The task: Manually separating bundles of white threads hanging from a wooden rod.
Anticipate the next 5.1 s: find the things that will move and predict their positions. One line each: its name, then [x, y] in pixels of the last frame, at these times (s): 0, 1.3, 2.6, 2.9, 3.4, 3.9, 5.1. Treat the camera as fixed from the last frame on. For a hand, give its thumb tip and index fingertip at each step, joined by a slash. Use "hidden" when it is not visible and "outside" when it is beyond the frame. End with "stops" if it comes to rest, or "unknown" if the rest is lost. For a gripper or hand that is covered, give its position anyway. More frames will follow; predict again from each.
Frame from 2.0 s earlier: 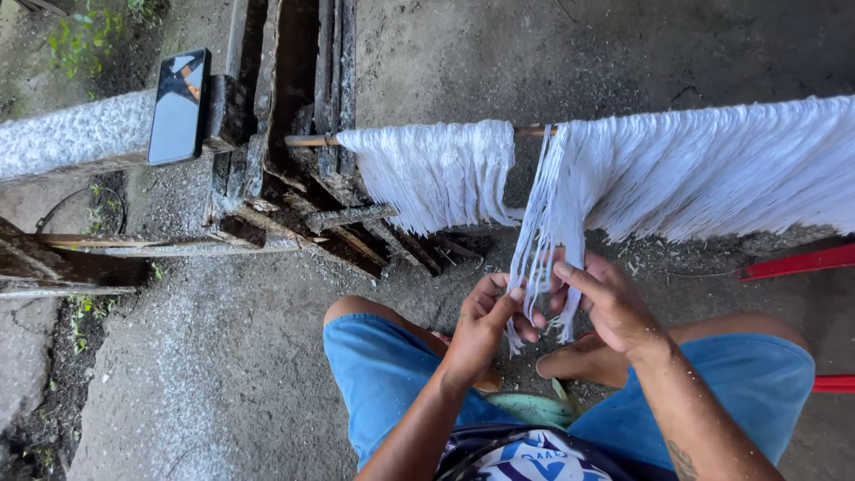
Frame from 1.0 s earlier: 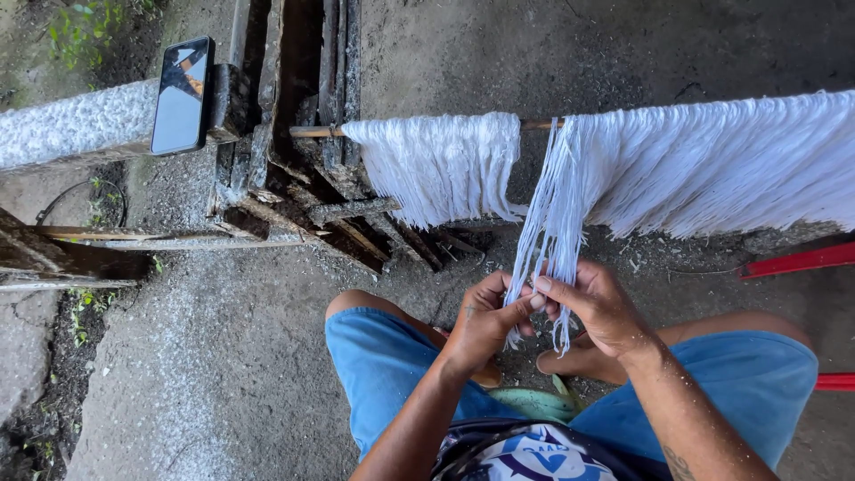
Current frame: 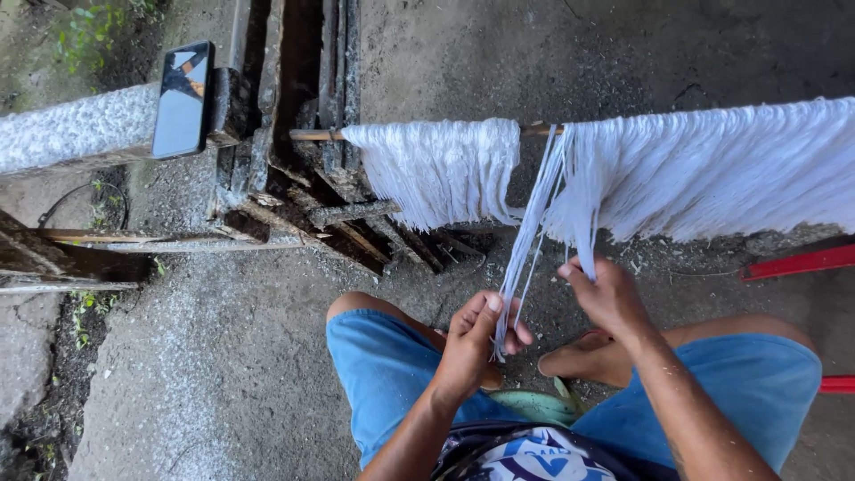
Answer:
small bundle of white threads: [564, 214] [572, 208] [569, 220] [600, 203] [571, 219] [574, 225] [613, 202]
left hand: [496, 297]/[519, 306] [496, 296]/[500, 304] [519, 284]/[530, 310] [483, 289]/[505, 314] [510, 306]/[519, 316] [518, 303]/[517, 311] [507, 306]/[511, 319]
right hand: [564, 271]/[566, 273] [568, 269]/[568, 269] [551, 274]/[541, 287] [597, 245]/[591, 250] [530, 283]/[535, 290] [543, 284]/[545, 291] [634, 263]/[632, 253]

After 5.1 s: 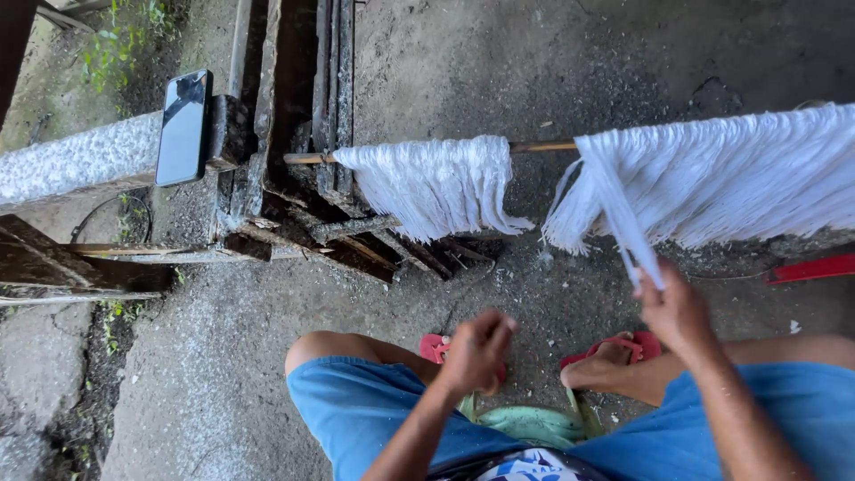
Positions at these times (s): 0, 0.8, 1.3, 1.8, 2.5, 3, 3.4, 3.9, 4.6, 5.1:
small bundle of white threads: [620, 214] [600, 158] [588, 181] [575, 203] [624, 247] [577, 237] [577, 242] [551, 230] [567, 238] [564, 240]
left hand: [510, 324]/[514, 337] [473, 157]/[483, 137] [487, 169]/[480, 143] [550, 235]/[551, 197] [506, 238]/[511, 232] [590, 284]/[579, 277] [593, 288]/[582, 288] [537, 265]/[539, 277] [583, 297]/[571, 307] [569, 299]/[565, 296]
right hand: [643, 277]/[641, 266] [598, 158]/[596, 158] [585, 165]/[574, 189] [541, 250]/[539, 262] [620, 307]/[605, 323] [591, 284]/[577, 279] [592, 270]/[584, 276] [625, 248]/[617, 259] [575, 306]/[574, 307] [582, 309]/[581, 310]

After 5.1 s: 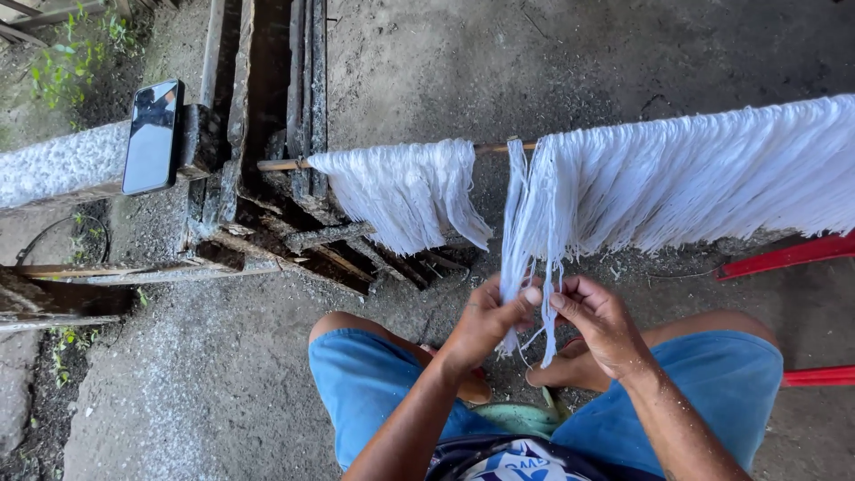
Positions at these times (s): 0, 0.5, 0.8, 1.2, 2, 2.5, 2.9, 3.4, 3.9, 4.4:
left hand: [541, 288]/[537, 287] [520, 307]/[518, 316] [533, 298]/[524, 300] [544, 296]/[541, 304] [544, 299]/[537, 298] [516, 289]/[521, 274] [519, 297]/[531, 305] [532, 316]/[526, 320] [538, 298]/[534, 304] [509, 312]/[508, 315]
right hand: [554, 298]/[553, 300] [591, 269]/[594, 263] [546, 313]/[549, 306] [544, 325]/[546, 320] [540, 275]/[538, 277] [579, 275]/[575, 270] [578, 252]/[543, 267] [515, 281]/[515, 285] [534, 286]/[532, 297] [561, 277]/[563, 278]

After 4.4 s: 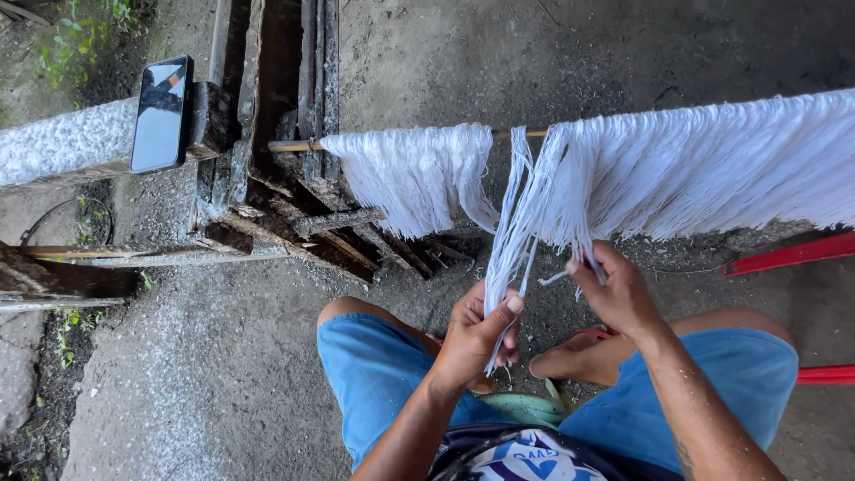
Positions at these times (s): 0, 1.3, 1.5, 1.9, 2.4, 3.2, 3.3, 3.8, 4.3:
left hand: [520, 300]/[518, 303] [526, 296]/[524, 294] [521, 291]/[520, 292] [492, 281]/[498, 274] [540, 300]/[536, 306] [502, 274]/[501, 284] [521, 291]/[515, 298] [555, 292]/[544, 294] [566, 301]/[552, 308]
right hand: [571, 266]/[573, 268] [538, 280]/[534, 284] [551, 278]/[545, 285] [559, 283]/[560, 283] [557, 260]/[546, 248] [593, 249]/[593, 246] [576, 260]/[571, 263] [534, 276]/[537, 285] [547, 282]/[548, 293]

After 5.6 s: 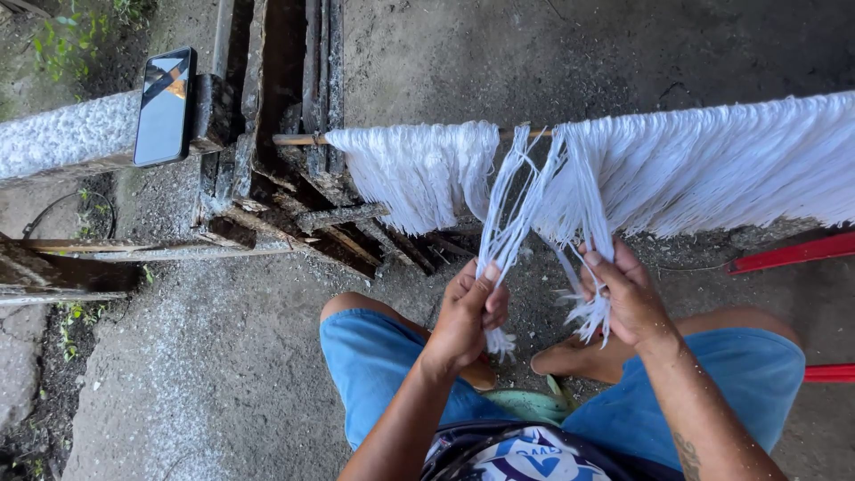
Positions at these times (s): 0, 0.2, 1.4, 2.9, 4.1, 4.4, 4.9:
small bundle of white threads: [561, 214] [563, 213] [586, 207] [546, 213] [550, 219] [547, 215] [547, 222]
left hand: [494, 266]/[501, 275] [509, 270]/[512, 277] [482, 267]/[486, 275] [525, 264]/[521, 271] [509, 292]/[520, 304] [530, 299]/[538, 316] [517, 308]/[527, 336]
right hand: [586, 254]/[578, 250] [574, 258]/[561, 248] [599, 247]/[599, 245] [541, 253]/[536, 247] [538, 249]/[548, 282] [537, 248]/[544, 264] [548, 214]/[531, 218]

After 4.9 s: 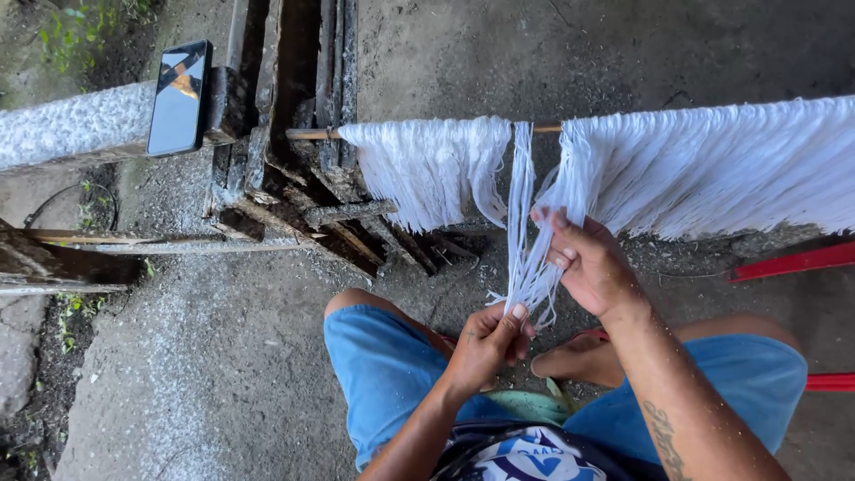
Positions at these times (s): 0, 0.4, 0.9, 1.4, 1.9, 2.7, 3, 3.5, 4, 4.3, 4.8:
small bundle of white threads: [554, 220] [568, 225] [573, 227] [578, 225] [575, 225] [571, 225] [567, 225] [589, 207] [591, 219] [605, 191] [562, 182]
left hand: [522, 306]/[532, 333] [510, 271]/[506, 259] [526, 248]/[541, 242] [535, 265]/[536, 263] [535, 269]/[539, 281] [522, 306]/[522, 318] [530, 307]/[525, 312] [503, 319]/[513, 352] [535, 341]/[529, 343] [490, 248]/[489, 252] [485, 157]/[485, 114]
right hand: [556, 213]/[539, 217] [554, 278]/[537, 277] [556, 305]/[532, 323] [549, 290]/[543, 312] [562, 295]/[557, 315] [554, 275]/[547, 269] [539, 276]/[540, 279] [594, 241]/[586, 254] [594, 278]/[584, 293] [617, 244]/[619, 248] [495, 268]/[505, 245]

